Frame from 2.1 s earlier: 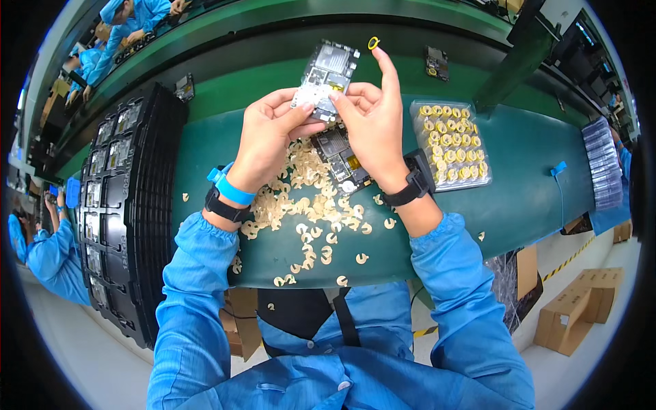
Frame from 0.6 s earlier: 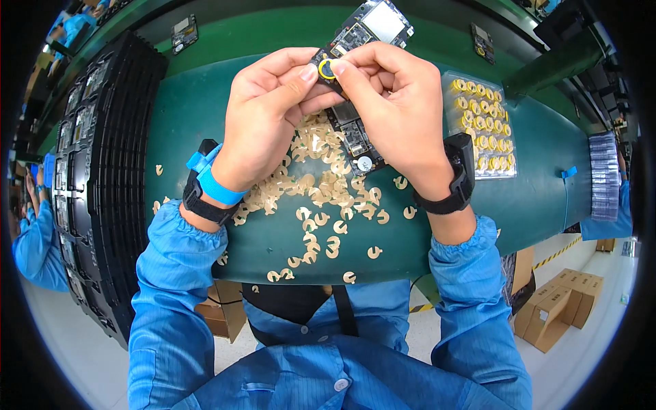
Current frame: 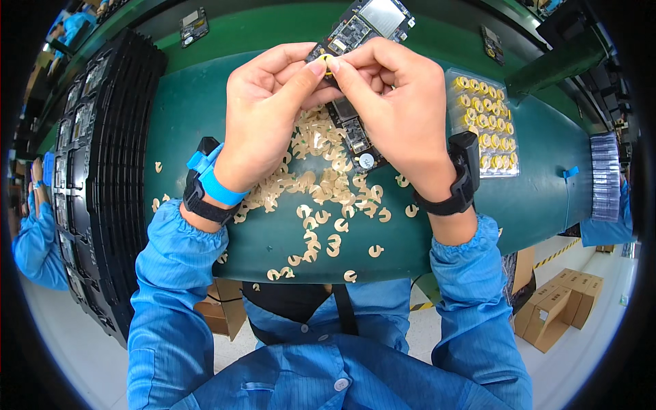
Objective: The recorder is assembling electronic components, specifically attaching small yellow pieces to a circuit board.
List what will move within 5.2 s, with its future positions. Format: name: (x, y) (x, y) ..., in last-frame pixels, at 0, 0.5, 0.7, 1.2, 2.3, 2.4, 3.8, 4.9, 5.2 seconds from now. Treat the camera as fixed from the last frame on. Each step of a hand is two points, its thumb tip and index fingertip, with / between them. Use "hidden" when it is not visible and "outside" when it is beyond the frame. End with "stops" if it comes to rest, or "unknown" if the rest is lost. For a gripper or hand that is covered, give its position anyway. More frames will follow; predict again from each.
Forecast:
black circuit board: (364, 33) (363, 31) (358, 30) (353, 33) (338, 16) (339, 14) (465, 21) stops
small yellow ring piece: (327, 65) (325, 62) (315, 61) (316, 62) (303, 48) (306, 50) (457, 29) stops
small yellow ring piece: hidden hidden hidden hidden hidden hidden (471, 109) (329, 63) (336, 69)
left hand: (319, 64)/(331, 48) (319, 61)/(332, 44) (311, 60)/(324, 40) (310, 57)/(324, 43) (307, 51)/(315, 34) (312, 52)/(320, 37) (313, 62)/(323, 59) (316, 65)/(320, 53) (327, 75)/(331, 63)
right hand: (340, 66)/(348, 72) (339, 61)/(344, 61) (337, 67)/(336, 54) (341, 70)/(335, 57) (357, 48)/(387, 41) (358, 49)/(388, 39) (480, 126)/(473, 111) (341, 70)/(335, 70) (339, 81)/(340, 80)

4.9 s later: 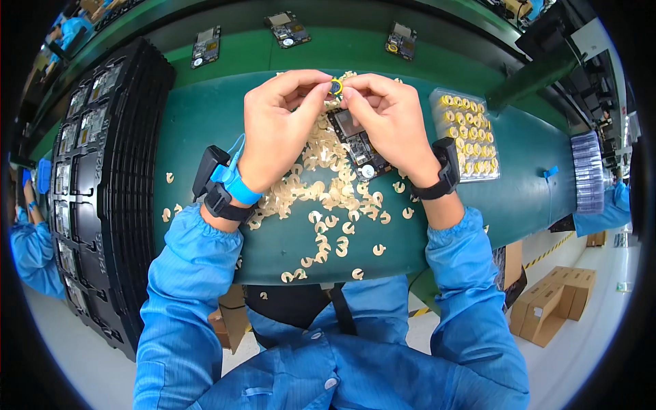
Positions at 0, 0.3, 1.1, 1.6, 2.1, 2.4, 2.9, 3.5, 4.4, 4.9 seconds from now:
black circuit board: (288, 30) (288, 30) (288, 30) (288, 30) (288, 30) (288, 30) (288, 30) (288, 30) (288, 30) (344, 28)
small yellow ring piece: (335, 87) (341, 92) (337, 92) (338, 87) (340, 91) (333, 87) (329, 80) (327, 90) (384, 19) (396, 15)
left hand: (325, 88)/(327, 78) (334, 97)/(336, 86) (332, 94)/(342, 90) (331, 94)/(333, 76) (335, 97)/(341, 82) (323, 87)/(338, 86) (316, 77)/(327, 76) (314, 76)/(327, 92) (329, 90)/(315, 62) (327, 93)/(328, 84)
right hand: (346, 93)/(340, 93) (344, 103)/(344, 102) (340, 105)/(343, 103) (342, 105)/(347, 104) (347, 106)/(349, 105) (344, 108)/(344, 104) (342, 95)/(344, 89) (345, 102)/(341, 90) (381, 29)/(388, 24) (375, 34)/(399, 20)

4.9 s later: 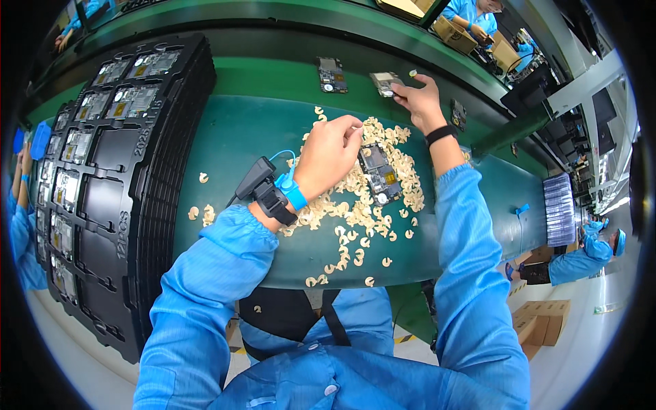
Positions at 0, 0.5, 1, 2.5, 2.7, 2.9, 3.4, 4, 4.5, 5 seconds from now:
black circuit board: (388, 84) (405, 93) (423, 102) (425, 117) (424, 119) (422, 119) (419, 120) (414, 121) (413, 119) (407, 114)
small yellow ring piece: (413, 73) (404, 90) (364, 120) stops
left hand: (361, 131)/(360, 124) (356, 115)/(365, 112) (356, 111)/(370, 113) (368, 120)/(375, 112) (368, 120)/(375, 112) (368, 119)/(375, 114) (364, 113)/(371, 108) (363, 113)/(369, 107) (365, 114)/(370, 109) (367, 116)/(373, 111)
right hand: (394, 87)/(414, 77) (389, 105)/(407, 95) (375, 123)/(376, 121) (376, 124)/(379, 128) (376, 123)/(377, 127) (376, 122)/(377, 126) (378, 124)/(378, 114) stops

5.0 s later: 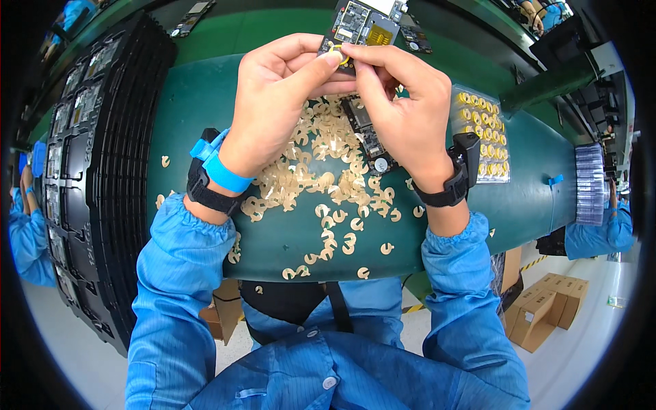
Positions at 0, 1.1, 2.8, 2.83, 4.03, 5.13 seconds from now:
black circuit board: (363, 29) (366, 18) (489, 46) stops
black circuit board: (414, 36) (414, 36) (375, 44) (374, 45) (364, 43) (342, 51)
small yellow ring piece: (338, 55) (347, 27) (493, 58) stops
small yellow ring piece: hidden hidden (483, 134) (482, 134) (347, 65) (346, 66)
left hand: (334, 54)/(348, 47) (322, 68)/(327, 56) (332, 71)/(339, 59) (333, 72)/(340, 60) (341, 64)/(356, 68) (339, 66)/(344, 66)
right hand: (362, 65)/(353, 50) (372, 25)/(377, 18) (487, 139)/(490, 134) (486, 139)/(489, 134) (367, 58)/(369, 61) (356, 78)/(358, 77)

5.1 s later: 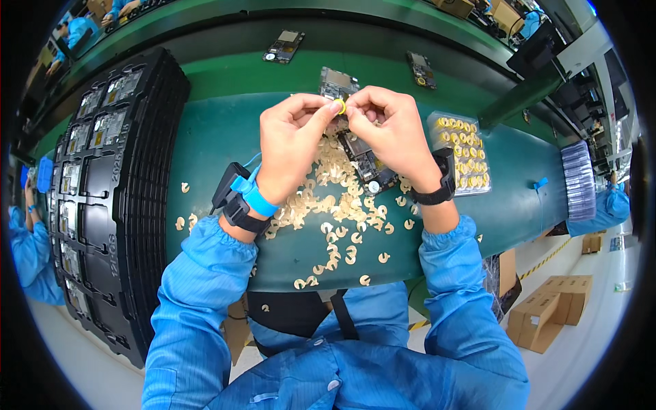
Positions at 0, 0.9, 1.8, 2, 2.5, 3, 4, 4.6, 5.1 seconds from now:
black circuit board: (337, 94) (338, 85) (345, 92) (349, 95) (359, 88) (360, 88) (358, 77) stops
small yellow ring piece: (340, 106) (327, 101) (333, 105) (351, 95) (335, 113) (335, 112) (332, 106) stops
left hand: (335, 107)/(339, 105) (326, 103)/(336, 104) (335, 111)/(344, 105) (334, 110)/(339, 90) (331, 107)/(340, 97) (331, 109)/(341, 97) (332, 107)/(335, 90) (328, 106)/(330, 90) (327, 106)/(329, 90)
right hand: (349, 115)/(351, 114) (349, 111)/(349, 99) (351, 109)/(353, 108) (363, 98)/(361, 98) (353, 114)/(354, 114) (352, 113)/(354, 114) (348, 111)/(353, 111) (348, 113)/(345, 106) (353, 115)/(346, 109)

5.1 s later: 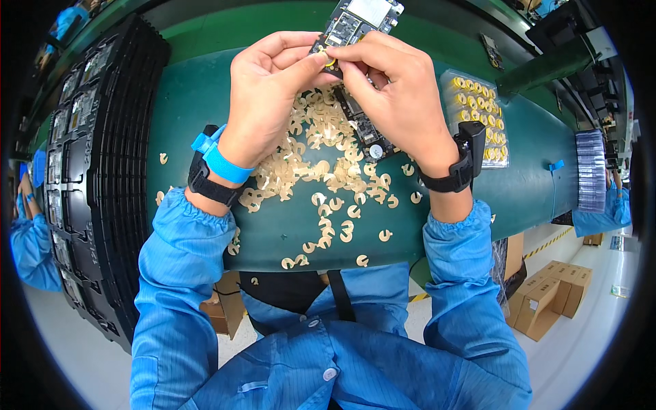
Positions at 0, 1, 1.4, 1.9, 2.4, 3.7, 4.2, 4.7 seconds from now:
black circuit board: (357, 31) (351, 14) stops
black circuit board: hidden (394, 4) outside (337, 18) (318, 21) (344, 36) (348, 46) (344, 41)
small yellow ring piece: (328, 59) (335, 23) stops
small yellow ring piece: hidden hidden hidden hidden (468, 125) (397, 64) (326, 57) (324, 55)
left hand: (319, 55)/(322, 37) (296, 49)/(294, 28) (308, 51)/(306, 37) (304, 46)/(313, 39) (278, 33)/(293, 29) (304, 53)/(322, 53) (318, 54)/(331, 60) (318, 53)/(330, 58)
right hand: (350, 65)/(341, 58) (385, 8)/(404, 2) outside (375, 48)/(386, 38) (473, 128)/(474, 121) (410, 66)/(405, 70) (342, 55)/(348, 58) (338, 74)/(342, 72)

